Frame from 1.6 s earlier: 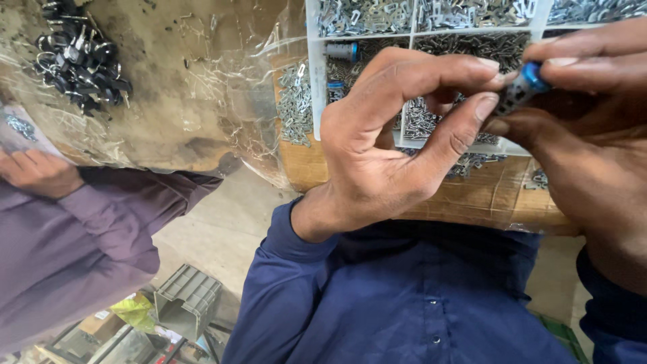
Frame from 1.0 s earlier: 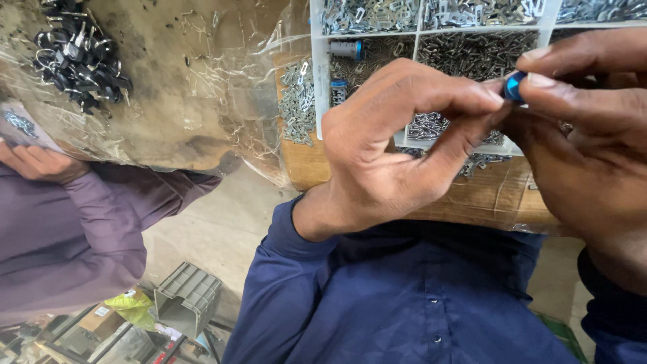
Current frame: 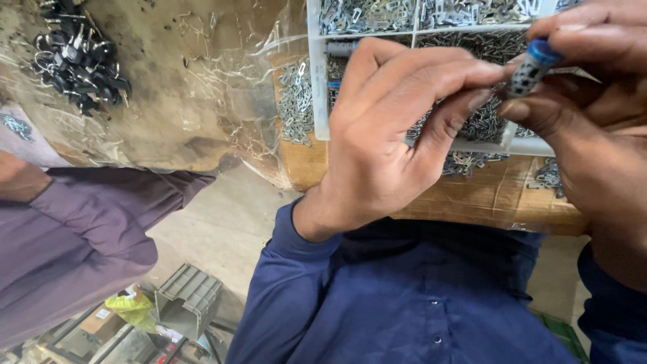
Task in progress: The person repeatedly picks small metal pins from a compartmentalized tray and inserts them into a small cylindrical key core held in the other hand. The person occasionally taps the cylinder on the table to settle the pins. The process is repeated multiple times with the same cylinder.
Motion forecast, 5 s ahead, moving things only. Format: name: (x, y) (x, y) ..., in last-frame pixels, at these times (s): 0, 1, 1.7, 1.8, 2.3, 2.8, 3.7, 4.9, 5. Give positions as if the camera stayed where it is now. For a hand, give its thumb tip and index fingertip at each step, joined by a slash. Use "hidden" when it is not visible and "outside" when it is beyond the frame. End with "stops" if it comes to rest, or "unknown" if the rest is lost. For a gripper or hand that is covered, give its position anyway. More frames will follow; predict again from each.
blue-capped metal lock cylinder: (531, 69) (537, 64) (526, 85) (519, 88) (540, 59) (531, 76) (525, 88) (541, 57) (546, 47)
left hand: (488, 86)/(490, 71) (494, 80)/(488, 66) (504, 100)/(503, 74) (500, 104)/(493, 79) (485, 89)/(483, 74) (490, 104)/(486, 97) (500, 101)/(481, 81) (476, 83)/(478, 65) (465, 96)/(460, 83)
right hand: (524, 103)/(562, 58) (529, 97)/(564, 54) (508, 108)/(544, 80) (505, 111)/(541, 85) (530, 97)/(564, 53) (516, 100)/(552, 71) (516, 107)/(540, 83) (526, 87)/(552, 50) (527, 84)/(556, 38)

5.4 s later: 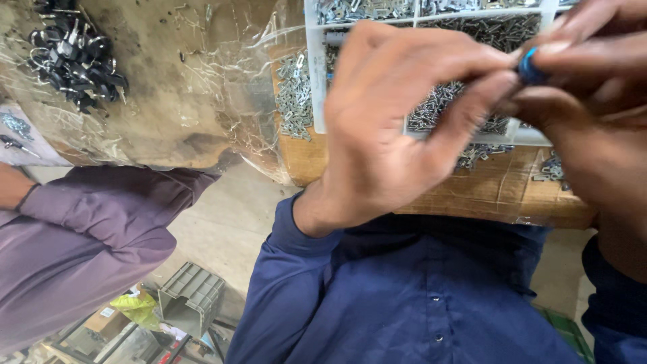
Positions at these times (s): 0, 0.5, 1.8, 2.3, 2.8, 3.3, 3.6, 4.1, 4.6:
blue-capped metal lock cylinder: (530, 68) (536, 70) (555, 45) (536, 69) outside (577, 274) outside outside outside
pair of black-headed keys on a ring: hidden hidden hidden hidden hidden hidden (470, 307) (560, 200) (582, 217)
left hand: (508, 81)/(498, 61) (506, 90)/(494, 75) (486, 71)/(476, 57) (504, 89)/(500, 67) (610, 185)/(634, 171) unknown
right hand: (518, 99)/(553, 68) (504, 100)/(553, 68) (529, 80)/(572, 34) (512, 95)/(535, 69) outside (562, 284)/(596, 273) (619, 275)/outside (604, 188)/outside (619, 227)/outside

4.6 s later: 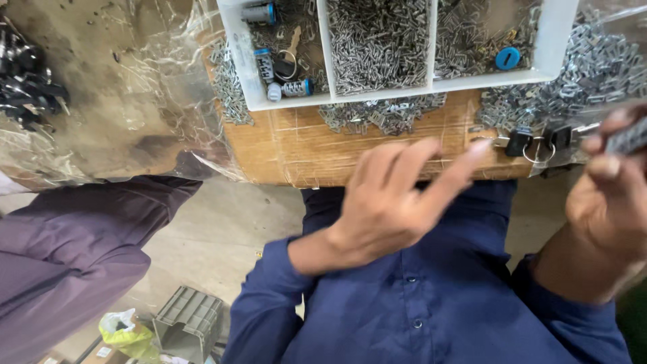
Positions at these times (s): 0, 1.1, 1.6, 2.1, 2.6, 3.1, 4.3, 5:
blue-capped metal lock cylinder: (629, 138) (384, 212) (393, 215) (396, 212) (404, 197) (410, 209) (404, 194) (386, 210)
left hand: (447, 171)/(465, 139) (339, 209)/(332, 183) (304, 174)/(262, 134) (314, 189)/(301, 165) (378, 204)/(377, 198) (362, 197)/(349, 170) (369, 198)/(364, 193) (361, 226)/(368, 216)
right hand: (573, 160)/(629, 126) (388, 231)/(387, 199) (390, 222)/(395, 201) (396, 220)/(398, 195) (401, 211)/(409, 179) (404, 231)/(408, 201) (404, 209)/(411, 177) (391, 227)/(389, 196)

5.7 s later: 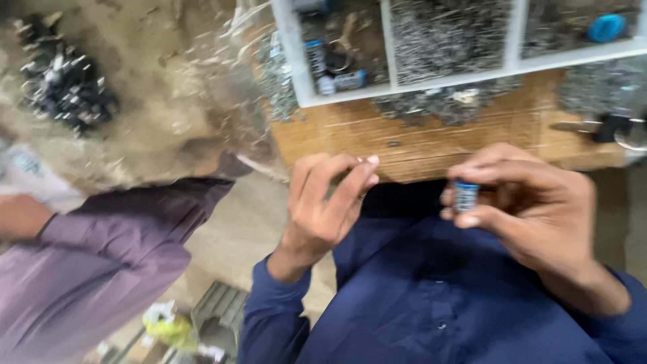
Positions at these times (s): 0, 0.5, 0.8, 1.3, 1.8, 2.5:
blue-capped metal lock cylinder: (465, 196) (466, 185) (462, 181) (418, 230) (438, 203) (456, 182)
left hand: (386, 178)/(391, 156) (367, 174)/(369, 172) (448, 191)/(450, 185) (393, 239)/(398, 224) (348, 184)/(321, 149) (419, 208)/(441, 200)
right hand: (467, 209)/(469, 173) (464, 199)/(468, 162) (458, 197)/(465, 162) (424, 234)/(411, 207) (438, 217)/(437, 183) (451, 202)/(456, 171)

